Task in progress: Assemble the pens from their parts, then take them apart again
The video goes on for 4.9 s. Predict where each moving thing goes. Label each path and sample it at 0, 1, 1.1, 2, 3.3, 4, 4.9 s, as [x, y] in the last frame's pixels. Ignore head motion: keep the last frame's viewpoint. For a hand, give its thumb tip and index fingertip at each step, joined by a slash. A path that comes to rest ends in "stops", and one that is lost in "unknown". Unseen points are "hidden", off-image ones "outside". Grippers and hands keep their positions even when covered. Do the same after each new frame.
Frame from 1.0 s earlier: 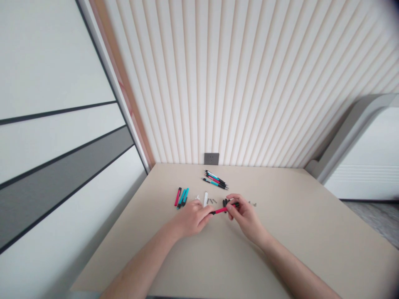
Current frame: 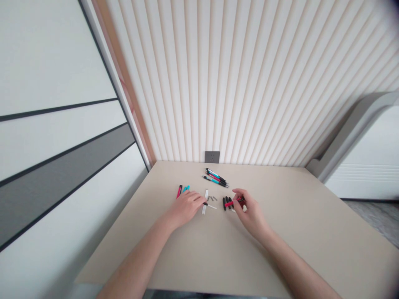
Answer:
red pen barrel: [231, 203] [223, 206] [221, 207] [231, 197] [242, 199] [211, 203] [194, 191]
black pen grip: [205, 203] hidden hidden hidden hidden [210, 218] [210, 218]
white ink refill: [211, 207] [198, 182] [195, 180] [210, 197] [223, 217] hidden hidden
left hand: [202, 204]/[206, 205] [189, 189]/[197, 182] [186, 187]/[194, 181] [201, 202]/[210, 198] [215, 223]/[220, 220] [207, 197]/[209, 194] [180, 181]/[184, 179]
right hand: [235, 202]/[232, 194] [225, 210]/[218, 207] [223, 210]/[218, 206] [234, 194]/[230, 184] [243, 195]/[238, 181] [215, 206]/[215, 204] [194, 196]/[197, 204]

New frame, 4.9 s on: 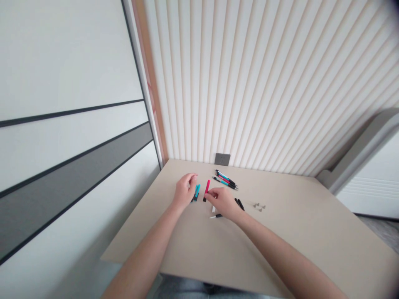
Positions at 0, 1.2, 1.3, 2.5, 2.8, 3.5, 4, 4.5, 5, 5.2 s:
black pen grip: [219, 216] [219, 216] [219, 216] [219, 216] [222, 214] [225, 207] [208, 182] [205, 182] [215, 194] [218, 199]
white ink refill: hidden [232, 213] [232, 213] hidden hidden [236, 205] [237, 192] [231, 191] [223, 190] [223, 190]
left hand: [195, 178]/[198, 177] [201, 191]/[204, 187] [202, 190]/[203, 187] [210, 196]/[209, 198] [219, 217]/[215, 213] [221, 209]/[222, 210] [206, 187]/[207, 188] [205, 187]/[202, 193] [214, 198]/[213, 199] [217, 201]/[217, 202]
right hand: [207, 193]/[210, 201] [248, 211]/[245, 215] [252, 214]/[248, 215] [219, 204]/[218, 206] [230, 214]/[227, 214] [237, 208]/[233, 208] [244, 200]/[240, 201] [217, 204]/[216, 207] [220, 204]/[216, 199] [224, 202]/[219, 197]

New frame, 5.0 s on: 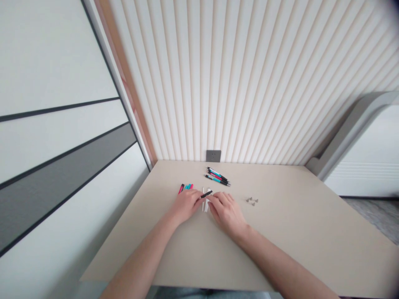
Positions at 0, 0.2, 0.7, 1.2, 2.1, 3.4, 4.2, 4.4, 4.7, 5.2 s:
black pen grip: [206, 194] [209, 199] [211, 198] [236, 190] [239, 202] stops
turquoise pen barrel: [214, 179] [214, 179] [214, 179] [214, 179] [213, 179] [216, 195] stops
black pen grip: [224, 183] [224, 183] [224, 183] [224, 183] [223, 183] [232, 196] stops
left hand: [205, 199]/[204, 200] [208, 202]/[208, 202] [211, 199]/[209, 205] [205, 209]/[208, 202] [208, 208]/[211, 207] [205, 196]/[206, 194] stops
right hand: [211, 204]/[207, 199] [216, 202]/[210, 197] [213, 205]/[210, 195] [239, 196]/[233, 186] [230, 186]/[226, 185] [239, 195]/[237, 206] [240, 195]/[236, 193] [239, 195]/[237, 195] [240, 194]/[236, 199] [238, 197]/[233, 194]

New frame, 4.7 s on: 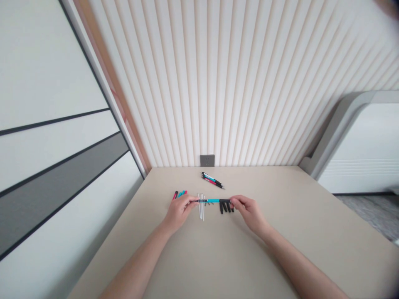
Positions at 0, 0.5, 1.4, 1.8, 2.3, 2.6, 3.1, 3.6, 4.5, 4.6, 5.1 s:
turquoise pen barrel: [209, 201] [210, 202] [202, 194] [204, 197] [196, 195] [197, 195] [209, 212] [207, 210] [211, 217] [210, 215] [220, 209]
black pen grip: [224, 201] [225, 202] [232, 194] [229, 196] [230, 197] [231, 198] [227, 199] [231, 202] [240, 207] [243, 204] [245, 201]
white ink refill: hidden hidden [219, 193] [219, 197] [215, 196] [217, 198] [214, 201] [216, 200] [218, 205] [218, 203] [221, 195]
left hand: [197, 203]/[199, 200] [198, 204]/[200, 202] [192, 196]/[194, 194] [194, 199]/[200, 193] [194, 198]/[195, 196] [195, 199]/[197, 197] [206, 213]/[208, 210] [202, 211]/[206, 207] [206, 219]/[210, 214] [206, 217]/[209, 212] [218, 210]/[216, 209]
right hand: [233, 199]/[230, 204] [231, 202]/[226, 200] [239, 195]/[235, 195] [236, 198]/[233, 195] [238, 197]/[236, 197] [238, 196]/[236, 197] [234, 198]/[231, 198] [234, 202]/[232, 199] [230, 203]/[227, 207] [233, 200]/[230, 203] [236, 196]/[234, 200]

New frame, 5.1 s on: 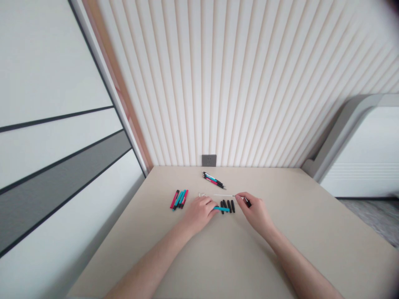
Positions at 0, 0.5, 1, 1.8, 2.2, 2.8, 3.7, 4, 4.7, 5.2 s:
turquoise pen barrel: [221, 209] [222, 211] [209, 194] [192, 185] [193, 187] [205, 195] [192, 186] [196, 189] [208, 203] [209, 203]
black pen grip: [247, 202] [246, 202] [236, 208] hidden hidden hidden hidden hidden [225, 212] [223, 215]
white ink refill: [223, 195] [223, 196] [214, 204] [197, 188] [197, 190] [205, 200] [203, 209] stops
left hand: [219, 210]/[217, 209] [221, 213]/[219, 211] [205, 198]/[206, 196] [190, 190]/[191, 188] [191, 191]/[192, 189] [205, 198]/[205, 198] [190, 192]/[191, 194] [193, 193]/[194, 194] [205, 205]/[207, 203] [205, 205]/[206, 203]
right hand: [237, 196]/[236, 201] [237, 197]/[235, 201] [227, 203]/[225, 208] [221, 207]/[221, 211] [215, 210]/[220, 213] [211, 204]/[207, 199] [207, 208]/[205, 208] [210, 207]/[206, 209] [220, 201]/[219, 197] [227, 197]/[221, 195]

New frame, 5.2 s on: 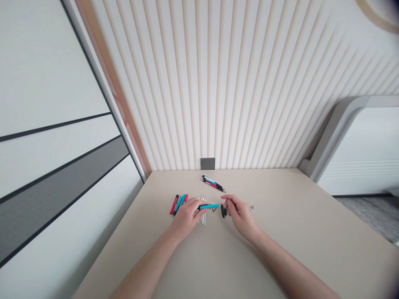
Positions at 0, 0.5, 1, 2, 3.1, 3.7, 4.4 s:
turquoise pen barrel: [209, 207] [207, 211] [191, 194] [165, 206] hidden hidden [170, 205]
black pen grip: [224, 219] [222, 222] [225, 218] [221, 221] hidden [228, 218] [230, 210]
left hand: [205, 210]/[207, 207] [209, 210]/[206, 206] [186, 192]/[188, 191] [166, 193]/[166, 188] [173, 195]/[176, 193] [188, 210]/[189, 197] [216, 215]/[217, 211]
right hand: [227, 200]/[222, 199] [213, 220]/[209, 225] [217, 215]/[213, 219] [215, 219]/[209, 219] [191, 208]/[190, 212] [221, 214]/[212, 214] [220, 206]/[219, 206]

